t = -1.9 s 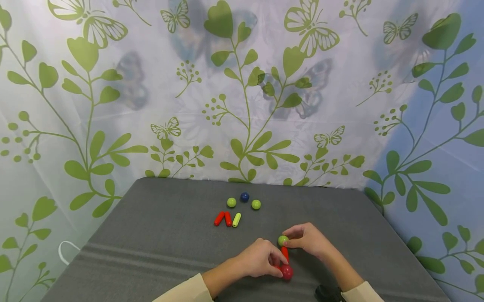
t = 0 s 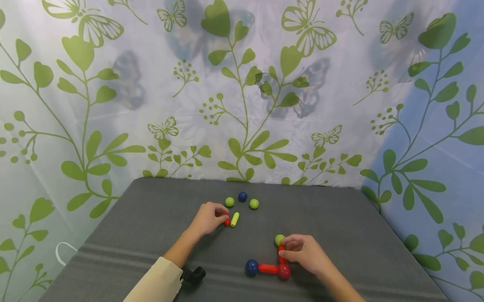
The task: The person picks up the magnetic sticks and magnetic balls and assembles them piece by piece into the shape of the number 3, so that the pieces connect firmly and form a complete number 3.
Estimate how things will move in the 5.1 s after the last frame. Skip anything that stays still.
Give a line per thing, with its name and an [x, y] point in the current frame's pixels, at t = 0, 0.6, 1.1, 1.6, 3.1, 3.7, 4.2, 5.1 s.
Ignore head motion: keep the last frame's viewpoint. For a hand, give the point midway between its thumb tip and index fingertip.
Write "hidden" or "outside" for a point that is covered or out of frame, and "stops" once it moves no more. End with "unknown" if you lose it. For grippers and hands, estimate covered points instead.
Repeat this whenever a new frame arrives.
red magnetic stick: hidden [218, 218] [218, 218] [218, 217] [241, 216] [259, 222] [269, 223] [278, 224]
left hand: [232, 217] [223, 216] [225, 217] [223, 218] [246, 214] [265, 219] [274, 221] [283, 223]

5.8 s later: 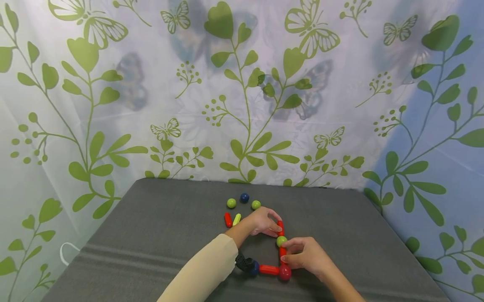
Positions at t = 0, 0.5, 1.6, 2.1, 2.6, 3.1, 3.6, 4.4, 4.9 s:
green magnetic ball: [231, 203] [231, 203] [231, 203] [232, 203] [232, 203] [232, 203] [232, 203] [235, 204] [248, 207]
left hand: [285, 228] [285, 228] [262, 213] [242, 204] [234, 199] [235, 201] [237, 203] [240, 206] [252, 209]
right hand: [284, 255] [284, 255] [286, 245] stops

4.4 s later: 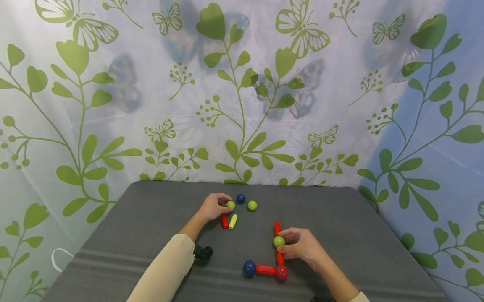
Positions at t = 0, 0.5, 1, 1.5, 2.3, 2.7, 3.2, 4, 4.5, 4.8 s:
green magnetic ball: [231, 205] [243, 207] [256, 215] [263, 219] [271, 218] stops
left hand: [235, 206] [248, 209] [260, 216] [268, 221] [275, 220] [275, 221] [276, 221] [256, 215] [235, 214] [228, 218]

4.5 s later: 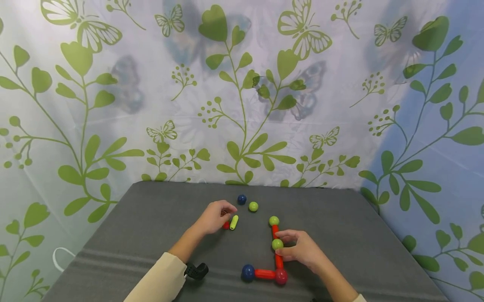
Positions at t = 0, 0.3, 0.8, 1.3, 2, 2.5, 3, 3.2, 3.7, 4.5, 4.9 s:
red magnetic stick: [226, 226] [226, 226] [225, 222] [224, 223] [223, 224] [232, 221] [243, 220] [247, 218] [256, 218] [262, 219] [262, 219]
left hand: [237, 215] [229, 219] [229, 222] [228, 225] [226, 226] [236, 224] [248, 223] [251, 221] [261, 221] [266, 222] [266, 222]

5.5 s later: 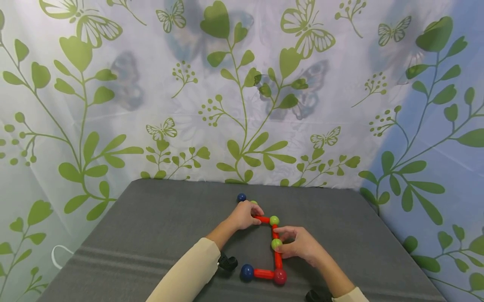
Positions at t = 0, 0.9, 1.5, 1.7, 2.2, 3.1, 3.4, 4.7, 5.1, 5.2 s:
dark blue magnetic ball: [241, 198] [241, 198] [241, 198] [242, 198] [241, 202] [243, 208] [245, 212] [249, 219] stops
left hand: [266, 221] [254, 202] [248, 199] [248, 200] [247, 204] [248, 211] [250, 215] [254, 221] [251, 219] [247, 217]

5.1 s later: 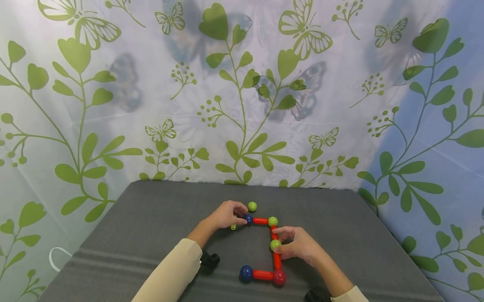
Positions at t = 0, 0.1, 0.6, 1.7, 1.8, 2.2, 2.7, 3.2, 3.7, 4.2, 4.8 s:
lime green magnetic stick: [233, 226] [233, 226] [232, 227] [237, 234] [238, 234] [245, 236] [253, 239] [258, 243] stops
left hand: [250, 219] [246, 217] [235, 227] [241, 236] [243, 237] [250, 239] [258, 244] [263, 247] [263, 246] [263, 245] [260, 217]

